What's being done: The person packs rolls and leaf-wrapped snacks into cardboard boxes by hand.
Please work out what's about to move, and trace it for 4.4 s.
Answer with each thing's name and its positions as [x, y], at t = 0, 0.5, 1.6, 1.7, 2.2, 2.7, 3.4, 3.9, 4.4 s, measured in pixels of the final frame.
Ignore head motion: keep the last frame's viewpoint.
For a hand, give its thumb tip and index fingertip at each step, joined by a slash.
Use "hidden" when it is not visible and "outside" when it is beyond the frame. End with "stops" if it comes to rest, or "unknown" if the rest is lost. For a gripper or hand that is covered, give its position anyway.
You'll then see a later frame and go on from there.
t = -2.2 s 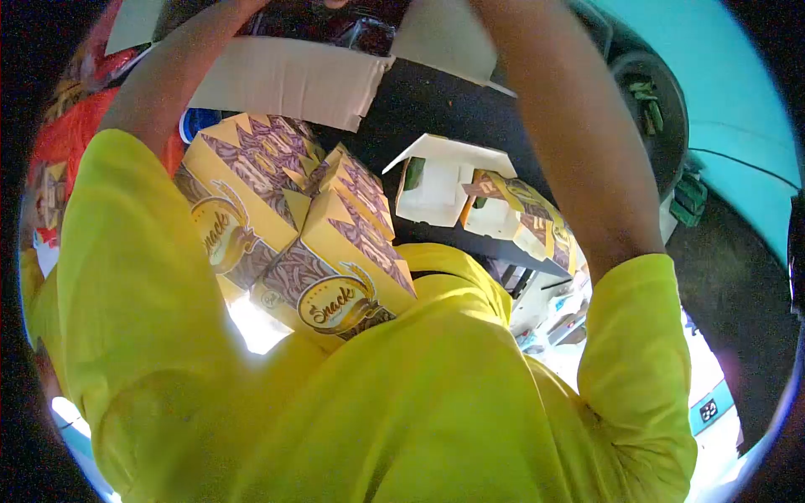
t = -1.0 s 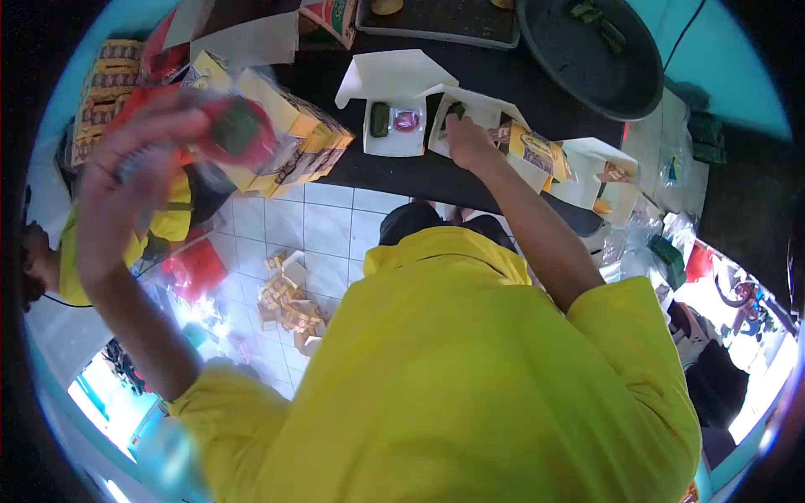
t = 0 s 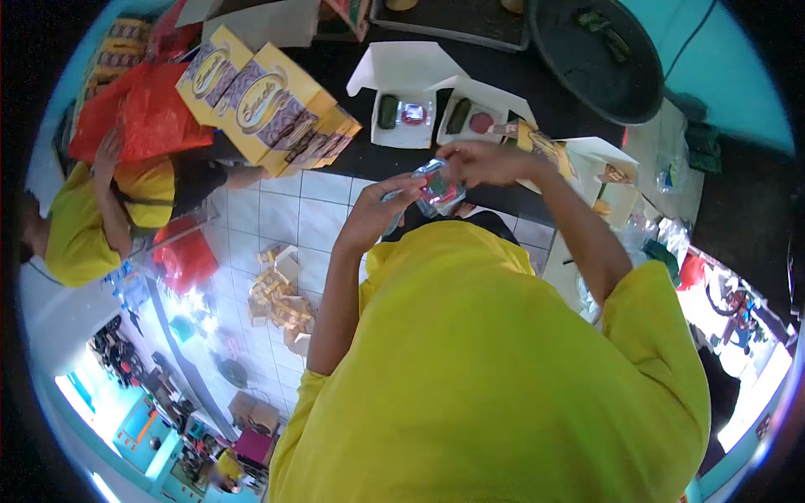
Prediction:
stack of pale blue paper liners: [392, 196] hidden [281, 126] [116, 69] [130, 122] [345, 123] [448, 59] outside hidden
left hand: [418, 192]/[424, 189] [416, 143]/[414, 141] [303, 117]/[319, 108] [134, 53]/[151, 53] [139, 112]/[146, 117] [413, 129]/[421, 126] [477, 61]/[480, 59] outside [312, 14]/[311, 13]
right hand: [447, 167]/[446, 158] [525, 157]/[531, 144] outside outside [308, 2]/outside outside [575, 182]/[578, 163] [562, 181]/[568, 158] [551, 183]/[558, 179]

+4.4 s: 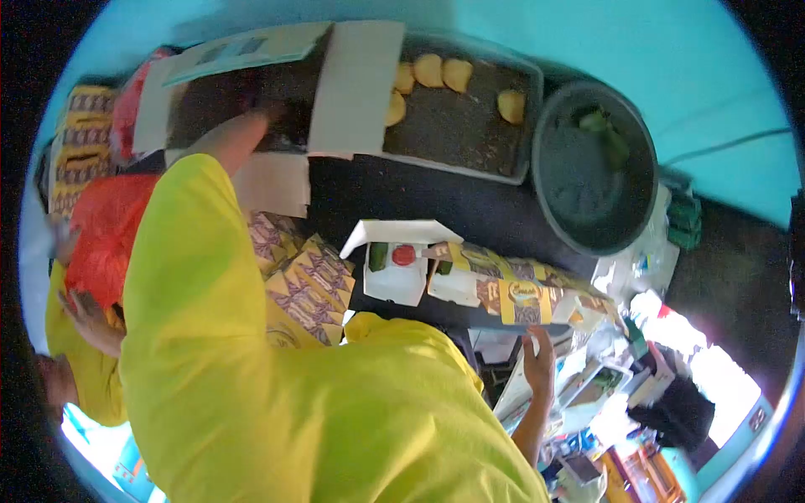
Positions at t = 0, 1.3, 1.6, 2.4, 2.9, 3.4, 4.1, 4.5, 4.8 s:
red cake in clear wrapper: hidden [554, 383] [595, 323] [587, 299] stops
golden pastry: [394, 108] [394, 108] [394, 108] [394, 108] [394, 108] [394, 108] [394, 108] [392, 122] [467, 162]
stack of pale blue paper liners: hidden [560, 402] [553, 390] [538, 363] [496, 357] [516, 321] [429, 335] [406, 325] [421, 310]
left hand: [285, 113]/[284, 110] [566, 408]/[574, 381] [599, 339]/[604, 326] [555, 352]/[548, 351] [508, 341]/[508, 339] [531, 317]/[529, 298] [436, 334]/[440, 314] [411, 329]/[414, 300] [423, 316]/[428, 285]
right hand: [528, 338]/[535, 328] [571, 331]/[577, 320] [564, 333]/[574, 322] [574, 321]/[581, 310] [576, 328]/[574, 318] [583, 315]/[583, 308] [428, 173]/[423, 146] [392, 131]/[389, 99] [473, 153]/[449, 146]

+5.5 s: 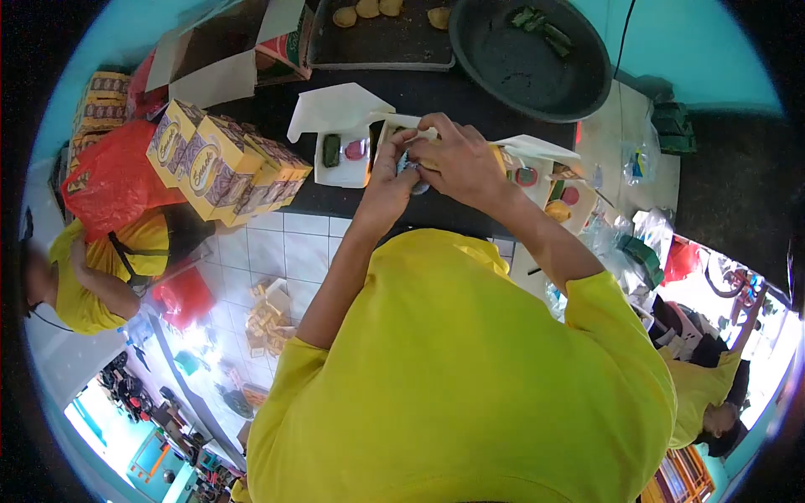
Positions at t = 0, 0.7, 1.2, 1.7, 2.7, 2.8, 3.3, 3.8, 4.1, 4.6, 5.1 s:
golden pastry: [428, 156] [455, 166] [465, 218] [473, 180] [463, 180] stops
stack of pale blue paper liners: [413, 174] [441, 199] [443, 234] [416, 222] [443, 160] [441, 160] [441, 175] [446, 189] [443, 166] [436, 177] [365, 149]
left hand: [416, 170]/[413, 135] [436, 182]/[435, 186] [451, 196]/[464, 207] [420, 195]/[424, 203] [452, 165]/[455, 140] [453, 165]/[455, 141] [451, 175]/[451, 155] [455, 185]/[454, 169] [450, 170]/[450, 138] [440, 178]/[441, 150] [370, 149]/[375, 121]
right hand: [422, 170]/[417, 155] [449, 181]/[455, 143] [468, 234]/[476, 202] [476, 194]/[479, 169] [520, 182]/[517, 160] [519, 183]/[517, 161] [523, 182]/[521, 170] [497, 195]/[493, 187] [459, 160]/[462, 152] [459, 169]/[459, 160] [377, 128]/[380, 122]

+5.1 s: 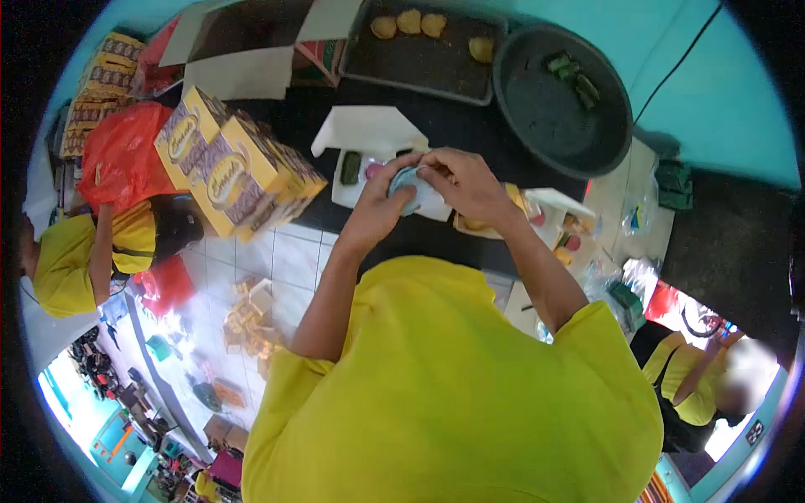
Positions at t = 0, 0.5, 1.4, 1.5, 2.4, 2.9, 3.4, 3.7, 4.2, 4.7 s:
golden pastry: [482, 49] [476, 95] [459, 198] [479, 226] [529, 239] hidden hidden hidden hidden [525, 236]
golden pastry: [433, 25] [433, 25] [433, 25] [433, 25] [433, 25] [433, 25] [432, 25] [436, 30] [427, 142] [419, 226]
stack of pale blue paper liners: [407, 189] [355, 194] [428, 228] [438, 248] [456, 257] [422, 202] [370, 171] [370, 186] [407, 190] [392, 250]
left hand: [414, 191]/[420, 160] [355, 172]/[363, 180] [421, 194]/[433, 197] [438, 213]/[451, 214] [464, 234]/[463, 220] [423, 202]/[427, 152] [371, 155]/[372, 169] [364, 170]/[369, 184] [399, 182]/[399, 180] [395, 212]/[411, 215]
right hand: [426, 171]/[427, 164] [474, 56]/[465, 30] [453, 206]/[458, 179] [472, 232]/[475, 201] [524, 242]/[528, 224] [433, 190]/[432, 179] [431, 35]/[428, 16] [432, 36]/[434, 15] [425, 135]/[421, 114] [421, 241]/[412, 214]

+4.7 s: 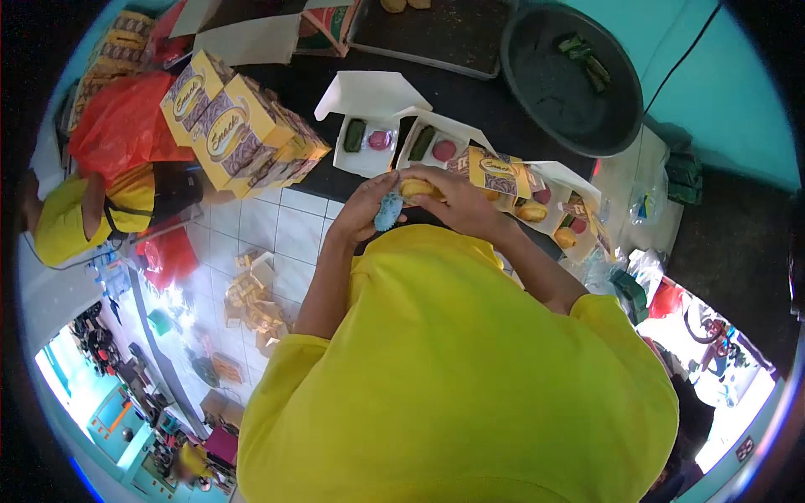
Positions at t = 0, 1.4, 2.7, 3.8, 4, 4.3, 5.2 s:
golden pastry: [419, 190] [420, 163] [433, 167] stops
golden pastry: [392, 4] hidden hidden [367, 175] [367, 190] [358, 181] [365, 155]
stack of pale blue paper liners: [389, 211] [390, 186] [412, 198] [373, 204] [367, 208] [356, 200] [379, 200]
left hand: [393, 172]/[410, 177] [379, 161]/[387, 160] [376, 159]/[376, 170] [353, 183]/[370, 184] [341, 182]/[360, 180] [330, 179]/[342, 181] [339, 159]/[351, 158]
right hand: [417, 199]/[410, 172] [403, 160]/[404, 145] [401, 12]/outside [362, 183]/[372, 163] [358, 195]/[368, 181] [350, 176]/[358, 169] [354, 180]/[353, 164]

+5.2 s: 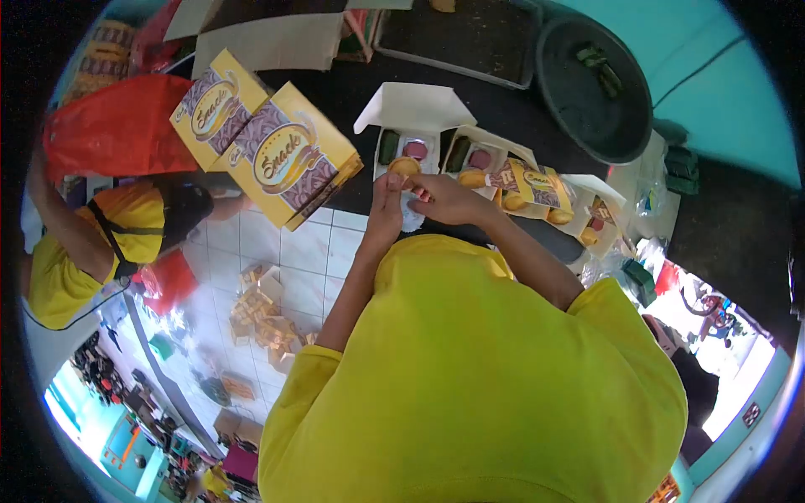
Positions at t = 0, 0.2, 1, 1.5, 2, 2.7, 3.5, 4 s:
stack of pale blue paper liners: [411, 211] [444, 150] [503, 64] stops
left hand: [394, 180]/[400, 176] [407, 180]/[412, 176] [473, 277]/[464, 238] [157, 108]/[167, 108] [230, 20]/[230, 22] [231, 3]/[231, 7] [151, 207]/[174, 216] [467, 285]/[459, 271]
right hand: [415, 202]/[408, 184] [463, 154]/[462, 133] [472, 229]/[439, 223] [414, 239]/[415, 239] [348, 322]/[355, 317] [356, 298]/[369, 299] [294, 290]/[298, 296] [457, 233]/[427, 240]

